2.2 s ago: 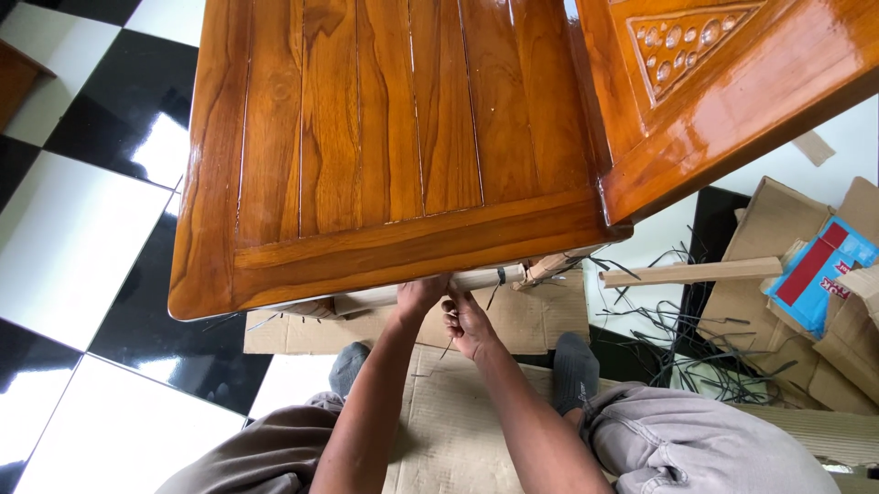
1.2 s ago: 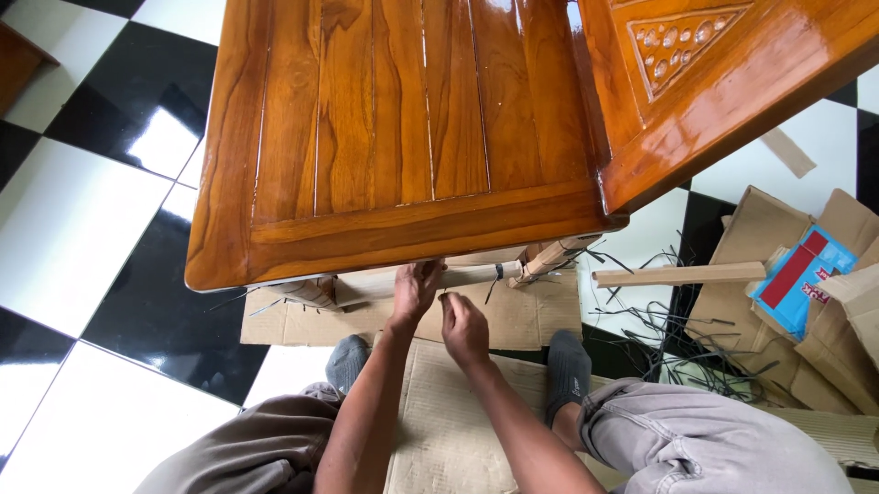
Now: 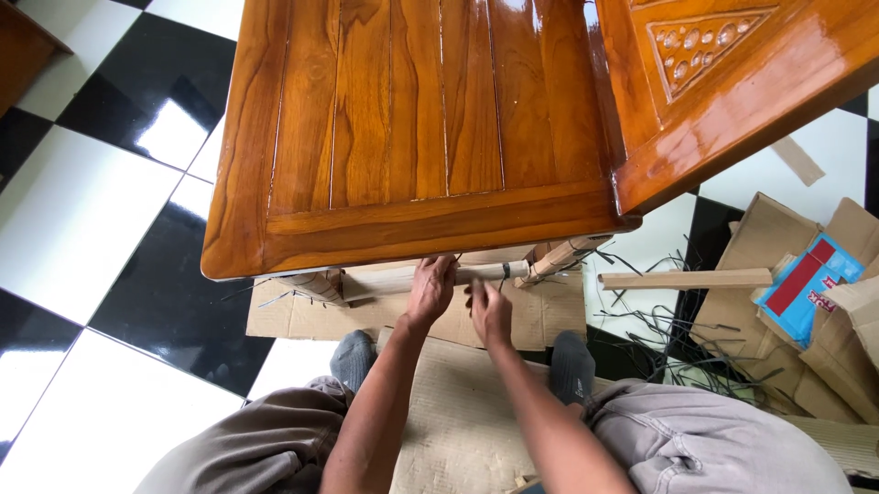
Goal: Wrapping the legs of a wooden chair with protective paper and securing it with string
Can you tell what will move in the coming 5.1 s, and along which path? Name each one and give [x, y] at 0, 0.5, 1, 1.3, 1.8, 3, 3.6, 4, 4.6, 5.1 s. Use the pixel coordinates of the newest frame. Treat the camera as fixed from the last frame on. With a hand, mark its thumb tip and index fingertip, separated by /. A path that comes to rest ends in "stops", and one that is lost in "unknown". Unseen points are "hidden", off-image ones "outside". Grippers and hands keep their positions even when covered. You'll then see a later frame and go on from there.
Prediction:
right hand: [475, 279]/[465, 299] [455, 294]/[457, 277] [460, 292]/[451, 291] [458, 296]/[451, 300] [464, 287]/[465, 288] [468, 278]/[465, 275] [466, 278]/[475, 278] [468, 277]/[466, 273] stops

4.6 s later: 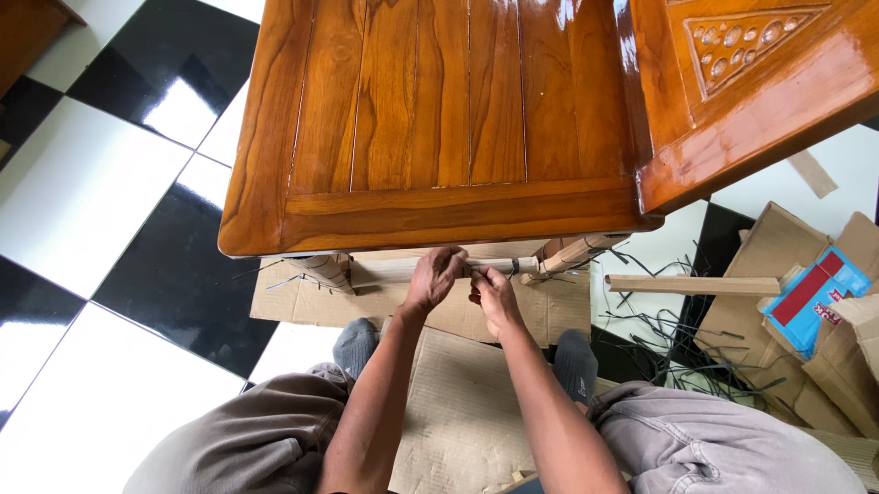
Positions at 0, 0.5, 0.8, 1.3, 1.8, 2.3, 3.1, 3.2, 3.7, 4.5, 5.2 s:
right hand: [471, 270]/[468, 273] [469, 272]/[470, 272] [472, 285]/[469, 283] [474, 293]/[466, 286] [473, 278]/[472, 274] [465, 276]/[462, 272] stops

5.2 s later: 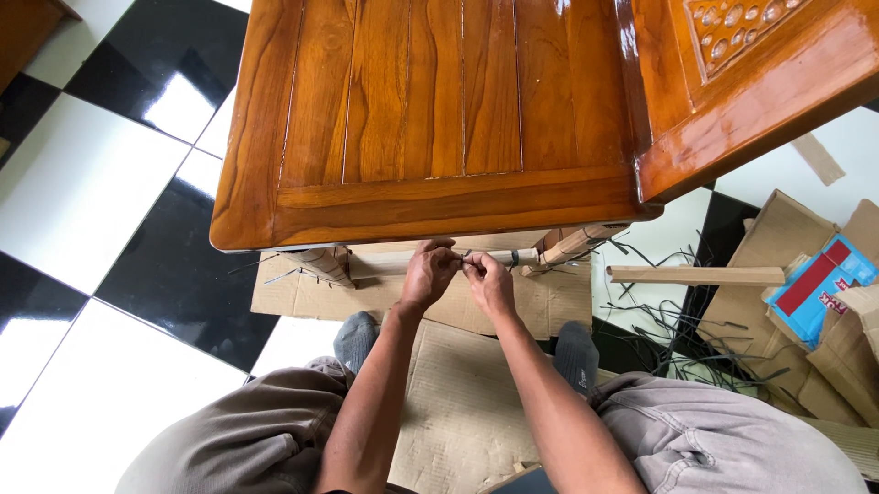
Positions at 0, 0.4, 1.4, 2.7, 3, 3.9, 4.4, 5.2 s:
black tie string: [461, 259] [459, 264] [496, 269] stops
black tie string: hidden hidden hidden hidden [628, 310] [563, 313] [527, 304] [493, 316]
left hand: [459, 264]/[460, 257] [455, 261]/[455, 257] [466, 272]/[460, 251] [517, 363]/[530, 350] [522, 365]/[533, 350] [535, 333]/[531, 333] [513, 313]/[513, 311] [487, 328]/[483, 324]
right hand: [465, 268]/[463, 263] [467, 279]/[465, 277] [463, 317]/[465, 318] [578, 339]/[584, 332] [597, 317]/[613, 302] [563, 332]/[568, 313] [517, 347]/[511, 343] [492, 324]/[493, 319]

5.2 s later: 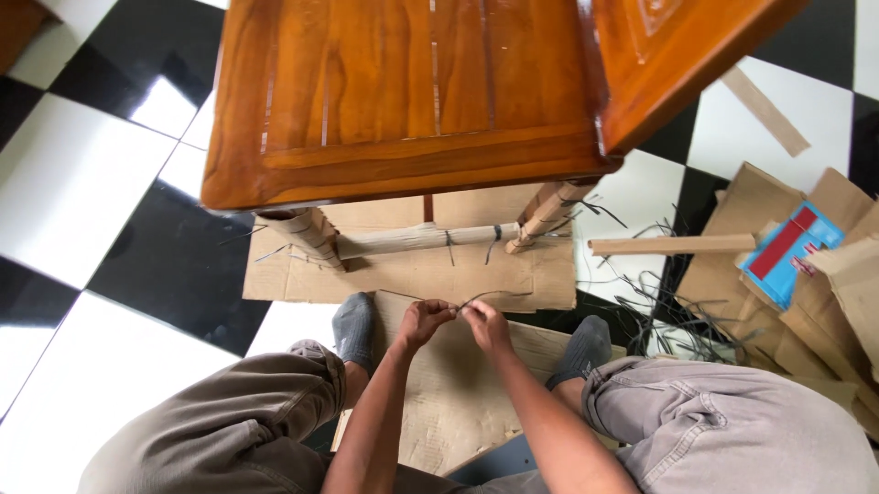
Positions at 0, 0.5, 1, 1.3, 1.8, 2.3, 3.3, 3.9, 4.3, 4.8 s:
black tie string: [463, 303] [453, 302] [465, 314] [453, 314] [441, 296] [437, 305] [431, 276] [430, 263] [429, 255] [426, 252]
left hand: [457, 314]/[454, 311] [419, 288]/[423, 275] [413, 256]/[412, 246] [419, 262]/[416, 254] [417, 271]/[411, 261] [421, 266]/[416, 272] [425, 258]/[416, 260] stops
right hand: [462, 311]/[463, 306] [458, 298]/[450, 302] [461, 315]/[457, 319] [447, 317]/[444, 320] [433, 284]/[433, 284] [436, 281]/[435, 282] [429, 293]/[424, 290] [432, 269]/[428, 275] [430, 246]/[437, 263] [430, 242]/[438, 259]

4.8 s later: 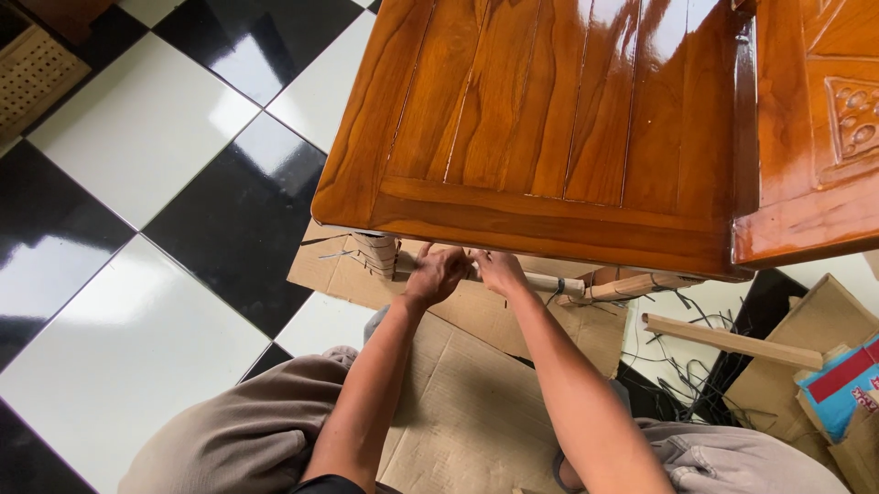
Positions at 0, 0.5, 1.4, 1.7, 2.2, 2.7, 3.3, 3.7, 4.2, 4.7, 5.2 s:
left hand: [467, 271]/[463, 270] [467, 261]/[461, 256] [472, 262]/[465, 261] [473, 261]/[468, 260] [474, 266]/[472, 263] [472, 272]/[476, 266] [474, 274]/[477, 267] [475, 273]/[477, 266] [472, 254]/[476, 256] [473, 266]/[471, 264] [462, 256]/[462, 255]
right hand: [475, 252]/[478, 270] [480, 272]/[480, 283] [471, 279]/[469, 291] [469, 284]/[460, 284] [470, 289]/[465, 294] [467, 285]/[468, 286] [480, 273]/[491, 268] [481, 276]/[483, 275] [478, 274]/[472, 274] [477, 270]/[476, 274] [474, 283]/[472, 284]

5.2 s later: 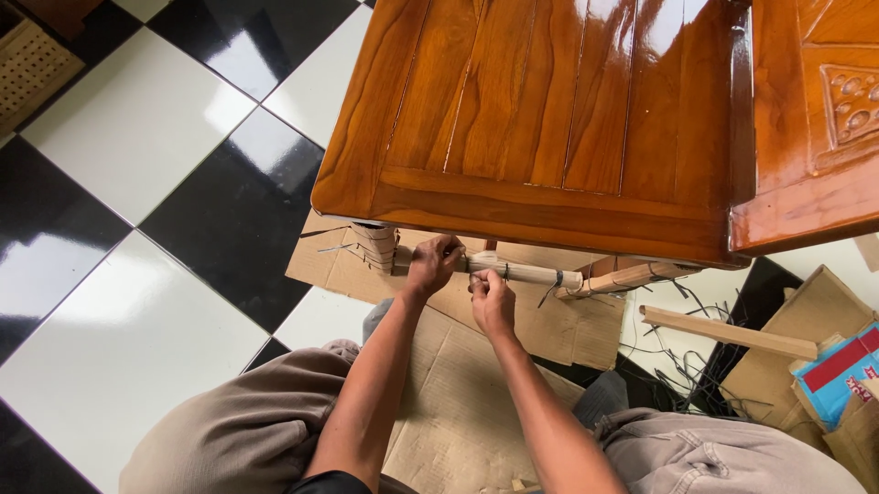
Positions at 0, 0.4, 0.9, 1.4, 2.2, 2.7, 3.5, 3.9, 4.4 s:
right hand: [474, 279]/[472, 280] [470, 280]/[469, 283] [476, 265]/[476, 264] [470, 264]/[471, 265] stops

